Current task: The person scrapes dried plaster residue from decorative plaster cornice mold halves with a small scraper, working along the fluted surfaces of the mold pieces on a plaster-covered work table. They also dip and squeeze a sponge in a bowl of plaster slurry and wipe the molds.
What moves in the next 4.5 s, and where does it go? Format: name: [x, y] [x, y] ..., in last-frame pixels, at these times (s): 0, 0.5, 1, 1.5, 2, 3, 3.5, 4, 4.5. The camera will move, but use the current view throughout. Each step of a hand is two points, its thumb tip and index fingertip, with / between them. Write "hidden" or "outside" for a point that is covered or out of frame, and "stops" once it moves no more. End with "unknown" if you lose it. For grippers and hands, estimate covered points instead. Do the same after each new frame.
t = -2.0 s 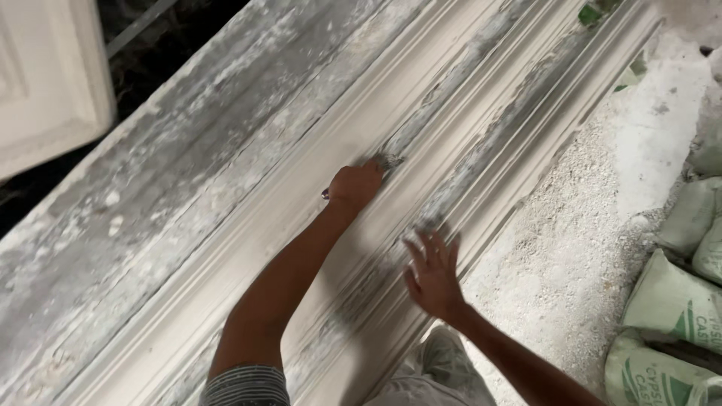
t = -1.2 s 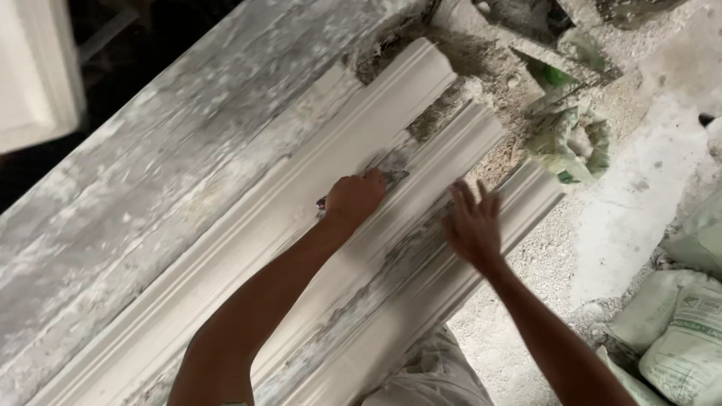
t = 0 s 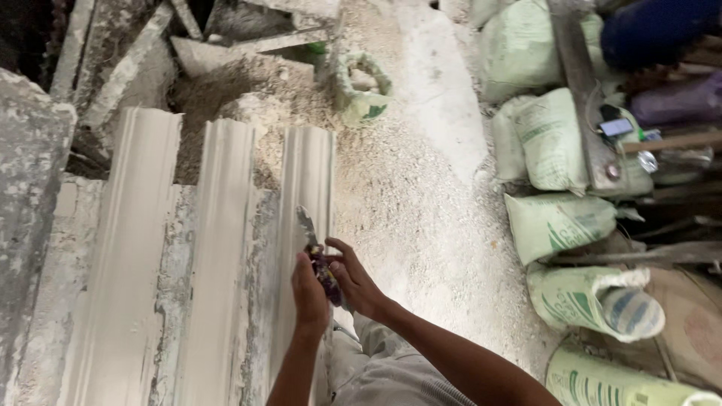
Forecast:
small metal scraper with purple handle: [316, 254] [378, 265] [380, 179] [313, 127] [286, 132] [253, 125] [241, 132] [235, 99] [369, 134]
left hand: [302, 255]/[323, 249] [345, 270]/[348, 271] [295, 198]/[290, 192] [211, 183]/[192, 176] [216, 186]/[200, 179] [220, 185]/[201, 178] [221, 184]/[202, 180] [217, 182]/[198, 174] [215, 188]/[197, 183]
right hand: [333, 264]/[326, 244] [385, 285]/[381, 267] [391, 198]/[384, 179] [308, 132]/[296, 125] [288, 135]/[275, 132] [256, 123]/[249, 122] [254, 133]/[250, 128] [243, 103]/[251, 104] [379, 133]/[369, 134]

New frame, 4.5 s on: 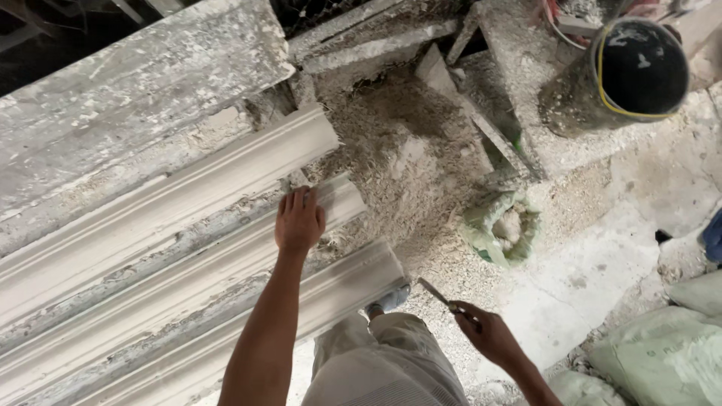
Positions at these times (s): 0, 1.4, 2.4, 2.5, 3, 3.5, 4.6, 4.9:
small metal scraper with purple handle: [450, 306] [421, 260] [423, 289] [427, 273] [456, 253] [377, 222] outside outside
left hand: [317, 205]/[312, 189] [347, 265]/[342, 246] [351, 263]/[345, 246] [351, 264]/[345, 247] [352, 263]/[345, 246] [355, 261]/[349, 245] outside outside
right hand: [455, 318]/[450, 303] [422, 269]/[416, 257] [424, 285]/[421, 282] [434, 281]/[430, 275] [456, 265]/[449, 256] [387, 214]/[386, 218] outside outside

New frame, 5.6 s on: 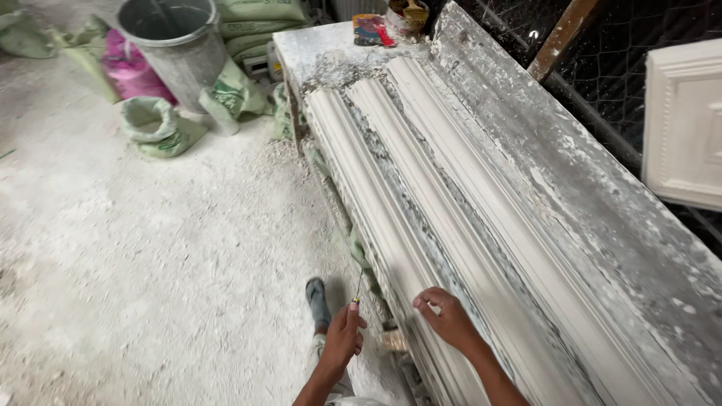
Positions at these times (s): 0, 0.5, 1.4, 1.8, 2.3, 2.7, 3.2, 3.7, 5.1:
small metal scraper with purple handle: [355, 300] [349, 168] [380, 170] [378, 159] [371, 143] [372, 150] [361, 130] [364, 140] [359, 157]
left hand: [352, 306]/[363, 318] [352, 178]/[348, 174] [388, 181]/[372, 171] [385, 169]/[372, 158] [379, 158]/[369, 151] [377, 159]/[366, 149] [368, 148]/[359, 146] [368, 145]/[357, 130] [346, 157]/[357, 160]
right hand: [417, 301]/[416, 302] [413, 205]/[419, 197] [405, 201]/[424, 183] [404, 198]/[422, 181] [396, 178]/[408, 163] stops

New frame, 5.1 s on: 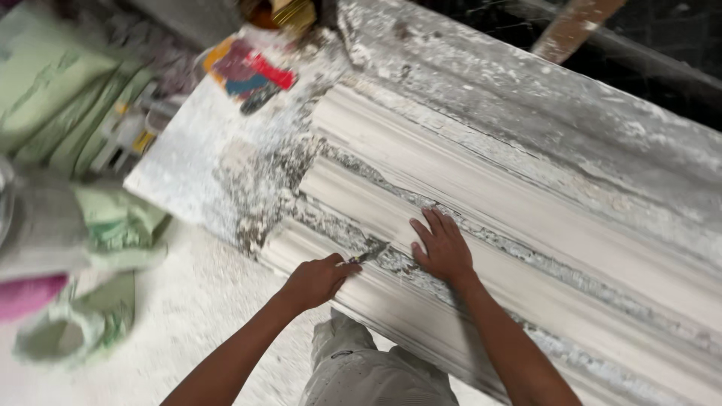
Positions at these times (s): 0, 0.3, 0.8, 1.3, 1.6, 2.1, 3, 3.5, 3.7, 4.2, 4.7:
small metal scraper with purple handle: [357, 259] [364, 247] [483, 312] [567, 353] [662, 403] [663, 404] outside outside outside outside outside
left hand: [344, 275]/[356, 264] [349, 257]/[361, 256] [460, 320]/[471, 319] [549, 364]/[553, 359] outside/[639, 404] outside/[641, 404] outside outside outside outside outside
right hand: [414, 244]/[413, 221] [487, 319]/[502, 303] [487, 382]/[545, 392] [499, 398]/[555, 405] outside outside outside outside outside outside outside

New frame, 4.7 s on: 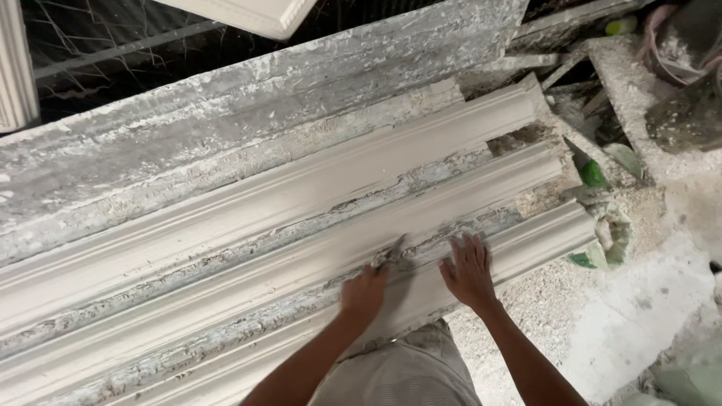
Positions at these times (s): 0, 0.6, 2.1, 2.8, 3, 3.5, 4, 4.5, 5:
small metal scraper with purple handle: [385, 256] [396, 247] [504, 203] [468, 240] [362, 322] [275, 375] outside outside outside
left hand: [375, 284]/[381, 269] [393, 268]/[394, 257] [503, 224]/[501, 219] [463, 258]/[456, 231] [375, 334]/[354, 323] [281, 371]/[275, 360] outside outside outside
right hand: [441, 265]/[453, 241] [515, 218]/[523, 197] [530, 199]/[544, 179] [540, 196]/[553, 175] [523, 193]/[528, 175] [331, 339]/[318, 330] outside outside outside

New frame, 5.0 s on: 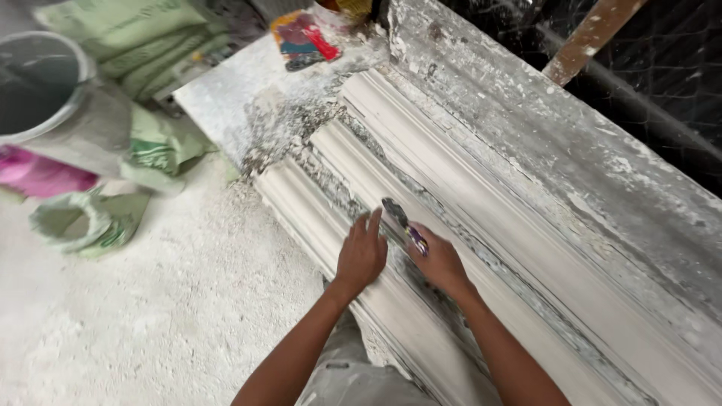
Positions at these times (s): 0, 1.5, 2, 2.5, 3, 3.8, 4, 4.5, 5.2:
small metal scraper with purple handle: [407, 227] [361, 157] [367, 161] [351, 160] [374, 187] [405, 206] [448, 251] [482, 278] outside
left hand: [383, 240]/[376, 212] [349, 169]/[350, 161] [351, 165]/[354, 158] [356, 163]/[362, 170] [358, 179]/[374, 178] [392, 191]/[410, 200] [435, 240]/[448, 248] [465, 260]/[483, 271] outside
right hand: [411, 247]/[413, 223] [365, 169]/[366, 158] [368, 169]/[366, 161] [341, 179]/[358, 162] [465, 305]/[489, 300] [468, 336]/[495, 330] [468, 334]/[496, 329] outside outside

